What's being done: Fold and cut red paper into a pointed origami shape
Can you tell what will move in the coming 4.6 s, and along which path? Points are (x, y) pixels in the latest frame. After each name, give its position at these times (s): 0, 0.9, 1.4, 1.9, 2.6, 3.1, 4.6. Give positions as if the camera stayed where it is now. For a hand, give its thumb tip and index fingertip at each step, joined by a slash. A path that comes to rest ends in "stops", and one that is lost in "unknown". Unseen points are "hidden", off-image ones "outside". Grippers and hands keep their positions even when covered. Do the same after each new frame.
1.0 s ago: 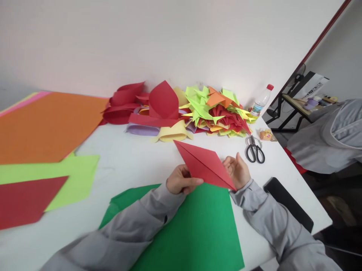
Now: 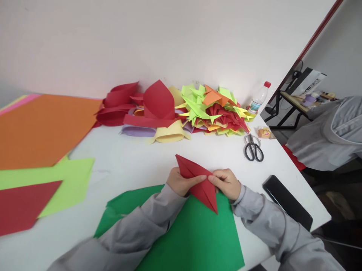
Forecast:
red folded origami paper: (200, 181) (195, 177) (192, 172) (182, 164) (180, 162) (202, 178) (204, 189)
left hand: (207, 175)/(201, 172) (202, 170)/(196, 168) (194, 160)/(188, 161) (184, 153)/(177, 155) (183, 153)/(178, 153) (195, 161)/(195, 159) (199, 202)/(205, 187)
right hand: (208, 177)/(216, 190) (206, 177)/(210, 187) (207, 180)/(209, 185) (212, 171)/(209, 181) (214, 177)/(214, 185) (211, 176)/(203, 174) (211, 197)/(207, 191)

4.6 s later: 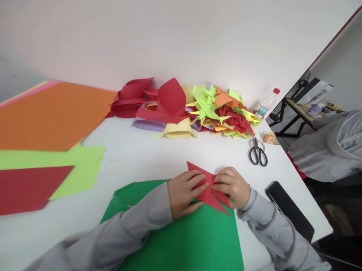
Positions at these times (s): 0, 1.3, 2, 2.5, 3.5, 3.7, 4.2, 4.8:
left hand: (201, 200)/(207, 186) (203, 200)/(207, 188) (206, 202)/(208, 189) (207, 205)/(211, 189) (204, 202)/(211, 186) (206, 203)/(209, 188) (208, 208)/(210, 192) (213, 208)/(216, 189)
right hand: (214, 196)/(210, 190) (215, 174)/(222, 181) (218, 176)/(220, 172) (218, 176)/(219, 173) (219, 176)/(219, 174) (218, 176)/(218, 175) (217, 176)/(219, 177) (224, 170)/(221, 173)

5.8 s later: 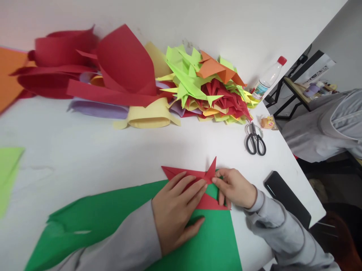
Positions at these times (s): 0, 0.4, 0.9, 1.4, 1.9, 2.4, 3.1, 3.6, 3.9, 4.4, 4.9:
red folded origami paper: (200, 184) (199, 185) (198, 184) (197, 183) (196, 183) (197, 184) (195, 183) (195, 182) (193, 185) stops
left hand: (202, 212)/(208, 189) (203, 213)/(208, 190) (204, 214)/(208, 190) (205, 215)/(209, 191) (198, 204)/(206, 190) (197, 202)/(206, 191) (191, 192)/(203, 181) (194, 185)/(201, 179) (195, 179)/(200, 182) (193, 186)/(200, 188) (193, 183)/(196, 188)
right hand: (211, 181)/(213, 185) (212, 179)/(218, 183) (213, 186)/(212, 190) (206, 200)/(214, 202) (209, 197)/(217, 201) (214, 185)/(224, 199) (209, 183)/(206, 178) (206, 181)/(199, 179) (203, 185)/(197, 182) (203, 193)/(202, 192) (203, 185)/(209, 192)

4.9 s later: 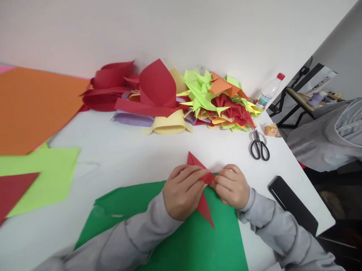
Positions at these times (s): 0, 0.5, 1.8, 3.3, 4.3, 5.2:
red folded origami paper: (203, 185) (202, 190) (203, 197) (204, 192) (203, 173) (204, 173)
left hand: (203, 181)/(206, 186) (199, 189)/(206, 184) (198, 194)/(208, 192) (194, 190)/(204, 191) (205, 189)/(208, 183) (204, 194)/(215, 183)
right hand: (212, 183)/(217, 191) (218, 187)/(211, 187) (211, 189)/(215, 195) (214, 184)/(217, 191) (219, 171)/(223, 172) (221, 171)/(230, 155)

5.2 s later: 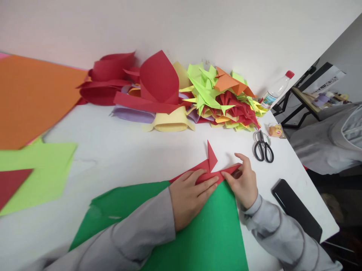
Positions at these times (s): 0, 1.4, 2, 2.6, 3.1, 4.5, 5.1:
left hand: (206, 196)/(217, 184) (205, 197)/(214, 185) (206, 195)/(212, 180) (206, 196)/(213, 183) (206, 195)/(213, 184) (206, 194)/(213, 184) (201, 190)/(212, 183)
right hand: (223, 172)/(234, 156) (224, 177)/(218, 173) (215, 198)/(212, 196) (215, 209)/(211, 201) (213, 208)/(210, 203) stops

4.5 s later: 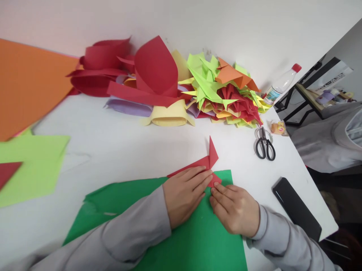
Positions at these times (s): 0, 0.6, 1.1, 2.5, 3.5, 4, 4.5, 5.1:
red folded origami paper: (204, 169) (204, 170) (204, 169) (204, 171) (205, 170) (205, 170) (206, 168) (199, 191)
left hand: (205, 191)/(212, 181) (200, 186)/(211, 180) (202, 190)/(212, 181) (203, 193)/(214, 182) (203, 192)/(212, 182) (201, 189)/(214, 180) (199, 178)/(206, 171) (208, 185)/(201, 182)
right hand: (213, 204)/(211, 202) (213, 205)/(210, 202) (213, 205)/(212, 202) (217, 189)/(214, 188) (220, 190)/(226, 201) (223, 173)/(225, 187) (209, 180)/(218, 180) (213, 188)/(211, 185)

